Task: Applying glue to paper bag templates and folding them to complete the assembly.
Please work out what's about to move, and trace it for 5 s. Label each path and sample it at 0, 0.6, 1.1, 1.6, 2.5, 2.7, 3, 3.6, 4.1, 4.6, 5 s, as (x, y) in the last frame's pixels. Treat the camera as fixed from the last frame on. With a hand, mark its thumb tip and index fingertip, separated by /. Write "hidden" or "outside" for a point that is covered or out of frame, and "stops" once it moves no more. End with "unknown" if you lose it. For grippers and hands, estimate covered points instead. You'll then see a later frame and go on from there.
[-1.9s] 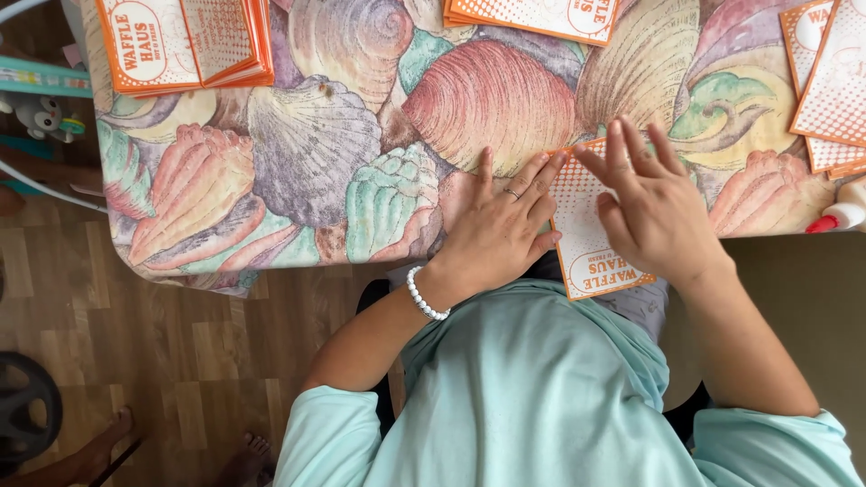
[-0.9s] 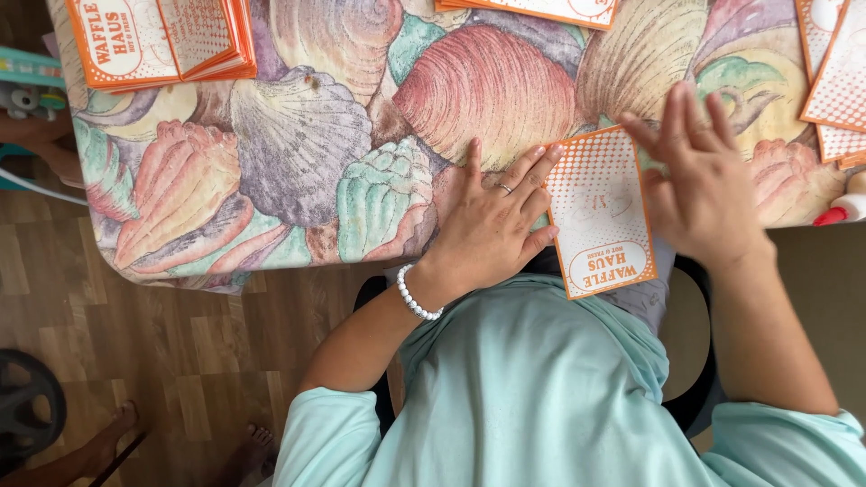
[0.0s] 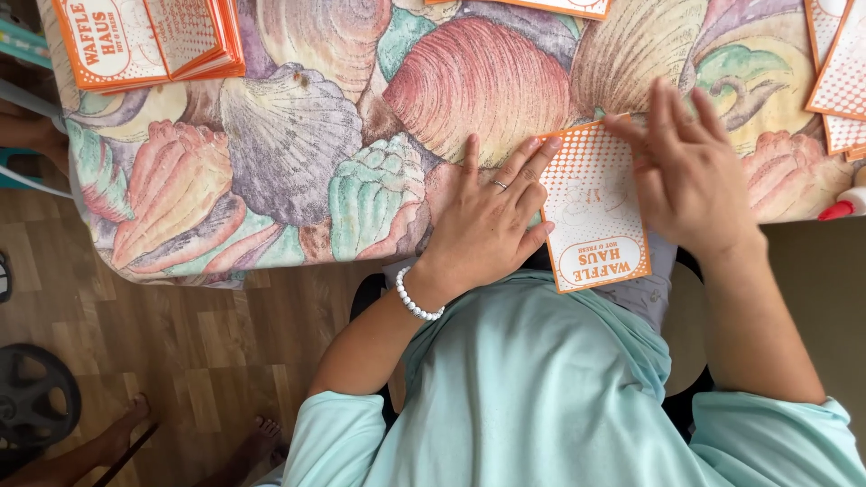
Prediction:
orange and white paper bag: (593, 206) (595, 231) (663, 254) (662, 265) (618, 185) (613, 182) (601, 181) (617, 181) stops
left hand: (552, 225)/(531, 198) (561, 233)/(526, 239) (572, 240)/(501, 244) (553, 254)/(488, 265) (544, 218)/(541, 211) (543, 218)/(540, 208) (549, 218)/(545, 205) (549, 222)/(540, 212) (548, 225)/(545, 204) (544, 224)/(539, 209) (545, 224)/(533, 214)
right hand: (643, 148)/(647, 81) (640, 255)/(735, 217) (723, 274)/outside (759, 236)/(777, 245) (661, 118)/(732, 38) (672, 136)/(777, 57) (595, 205)/(571, 141) (711, 153)/(748, 80) (615, 188)/(593, 132) (662, 180)/(685, 127) (610, 213)/(637, 160)

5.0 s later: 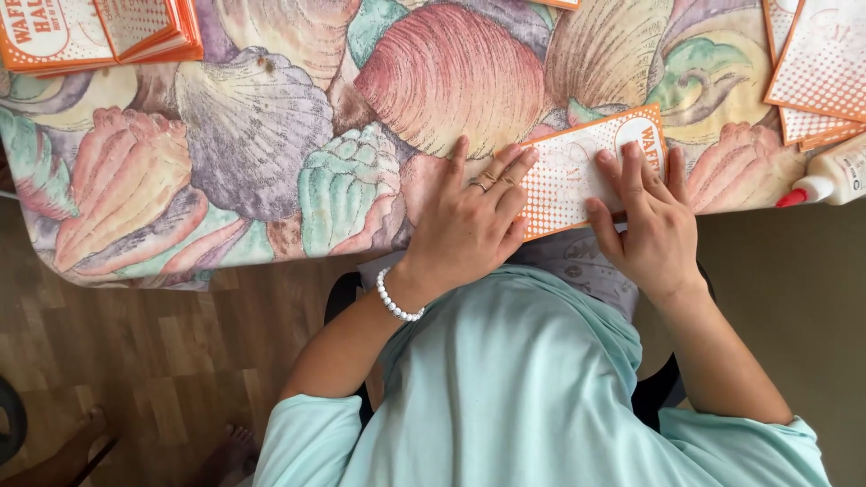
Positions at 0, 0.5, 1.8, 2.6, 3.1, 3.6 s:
left hand: (526, 213)/(514, 203) (525, 220)/(524, 195) (529, 214)/(511, 195) (535, 225)/(482, 192) (365, 235)/(380, 235) (546, 356)/(536, 178)
right hand: (589, 202)/(615, 148) (588, 196)/(606, 138) (672, 142)/(662, 85) (755, 151)/(766, 128) (689, 271)/(679, 304) (531, 366)/(557, 283)

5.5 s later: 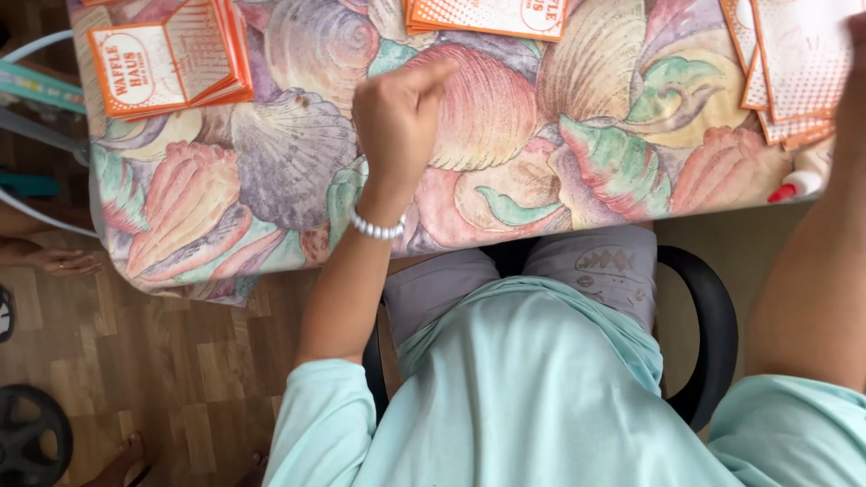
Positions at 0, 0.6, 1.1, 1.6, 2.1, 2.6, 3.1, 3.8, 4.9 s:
orange and white paper bag: (809, 54) (796, 48) (796, 48) (782, 66) (774, 78) hidden hidden hidden hidden
stack of orange and white paper bags: (796, 68) (796, 68) (796, 68) (777, 78) (764, 85) (787, 72) (741, 95) (765, 114) (648, 89)
stack of Waffle Haus bag templates: (487, 15) (493, 10) (537, 75) (417, 157) (430, 158) stops
left hand: (446, 68)/(453, 64) (441, 0)/(430, 3) (478, 121)/(445, 94) (373, 169)/(320, 118) (701, 116)/(673, 84) (711, 74)/outside (672, 129)/(667, 34) (635, 65)/(618, 101) (623, 62)/(622, 45)
right hand: (861, 19)/(840, 24) (527, 24)/outside (532, 99)/(582, 34) unknown

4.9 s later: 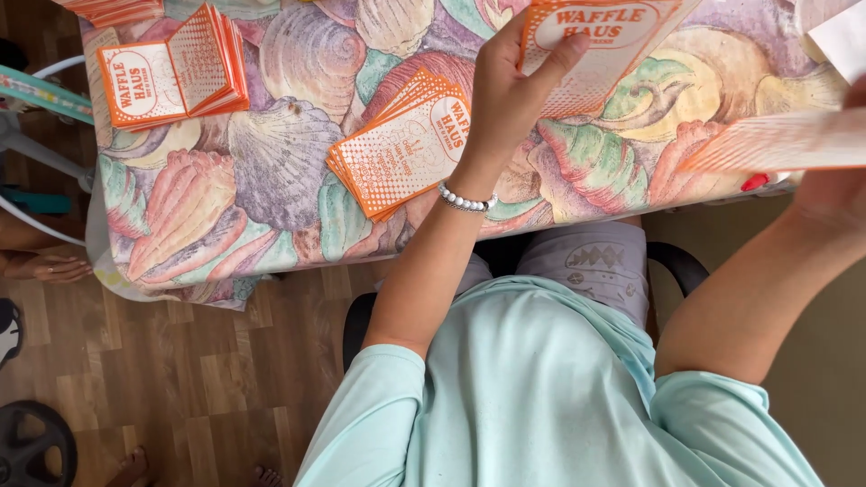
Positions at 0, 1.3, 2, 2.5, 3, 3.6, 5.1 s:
stack of orange and white paper bags: (598, 54) (655, 78) (653, 63) (654, 65) (648, 77) (661, 82) (630, 55)
left hand: (582, 38)/(582, 24) (608, 90)/(602, 78) (604, 103)/(592, 76) (606, 106)/(589, 88) (605, 110)/(589, 113) (646, 76)/(618, 29) (604, 98)/(585, 66)
right hand: (830, 81)/(812, 51) (676, 78)/(680, 77) (646, 109)/(675, 51) (636, 106)/(696, 43) unknown

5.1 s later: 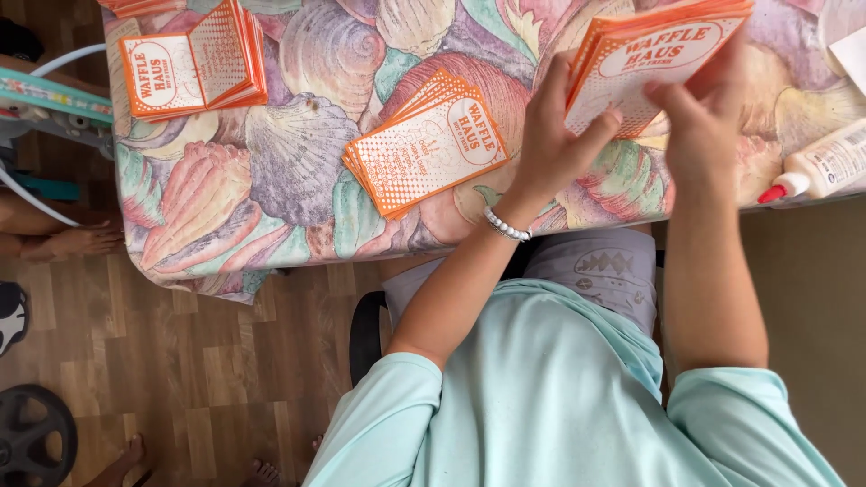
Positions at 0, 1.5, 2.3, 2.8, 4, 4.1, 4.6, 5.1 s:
stack of orange and white paper bags: (649, 68) outside outside outside outside hidden hidden hidden
stack of Waffle Haus bag templates: (426, 143) (458, 138) (453, 152) (539, 136) (561, 117) (574, 123) (558, 116) (515, 125)
Waffle Haus bag template: hidden hidden hidden hidden hidden (515, 119) (412, 156) (384, 165)
left hand: (620, 109)/(602, 76) (437, 207)/(437, 83) (431, 213)/(451, 86) (509, 165)/(430, 79) (511, 154)/(513, 149) (524, 162)/(519, 168) (395, 190)/(374, 176) (434, 192)/(423, 151)
right hand: (648, 84)/(706, 12) outside (478, 144)/(509, 40) (573, 139)/(601, 85) (572, 151)/(616, 68) (563, 140)/(596, 94) (553, 132)/(563, 113) (526, 137)/(535, 124)

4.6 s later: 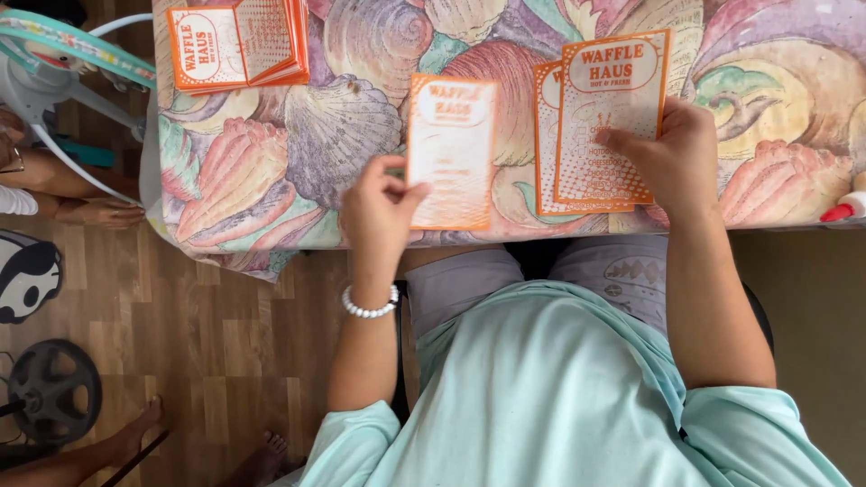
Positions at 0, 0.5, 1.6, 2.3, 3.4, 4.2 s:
stack of Waffle Haus bag templates: (609, 122) (561, 127) (669, 129) (664, 129) (740, 118) (798, 110)
Waffle Haus bag template: (451, 153) (421, 160) (426, 168) (427, 166) (433, 161) (433, 161)
Waffle Haus bag template: hidden hidden (534, 151) (517, 159) stops
Waffle Haus bag template: hidden hidden (585, 150) (585, 150) (609, 142) (607, 138)
Waffle Haus bag template: hidden hidden (608, 132) (608, 132) (608, 132) (702, 128)
left hand: (429, 187)/(410, 171) (469, 192)/(461, 149) (492, 211)/(485, 155) (507, 211)/(500, 158) (575, 237)/(595, 199) (709, 250)/(743, 200)
right hand: (600, 138)/(613, 118) (569, 140)/(580, 127) (680, 133)/(719, 174) (678, 131)/(715, 172) (751, 123)/(786, 171) (793, 144)/outside

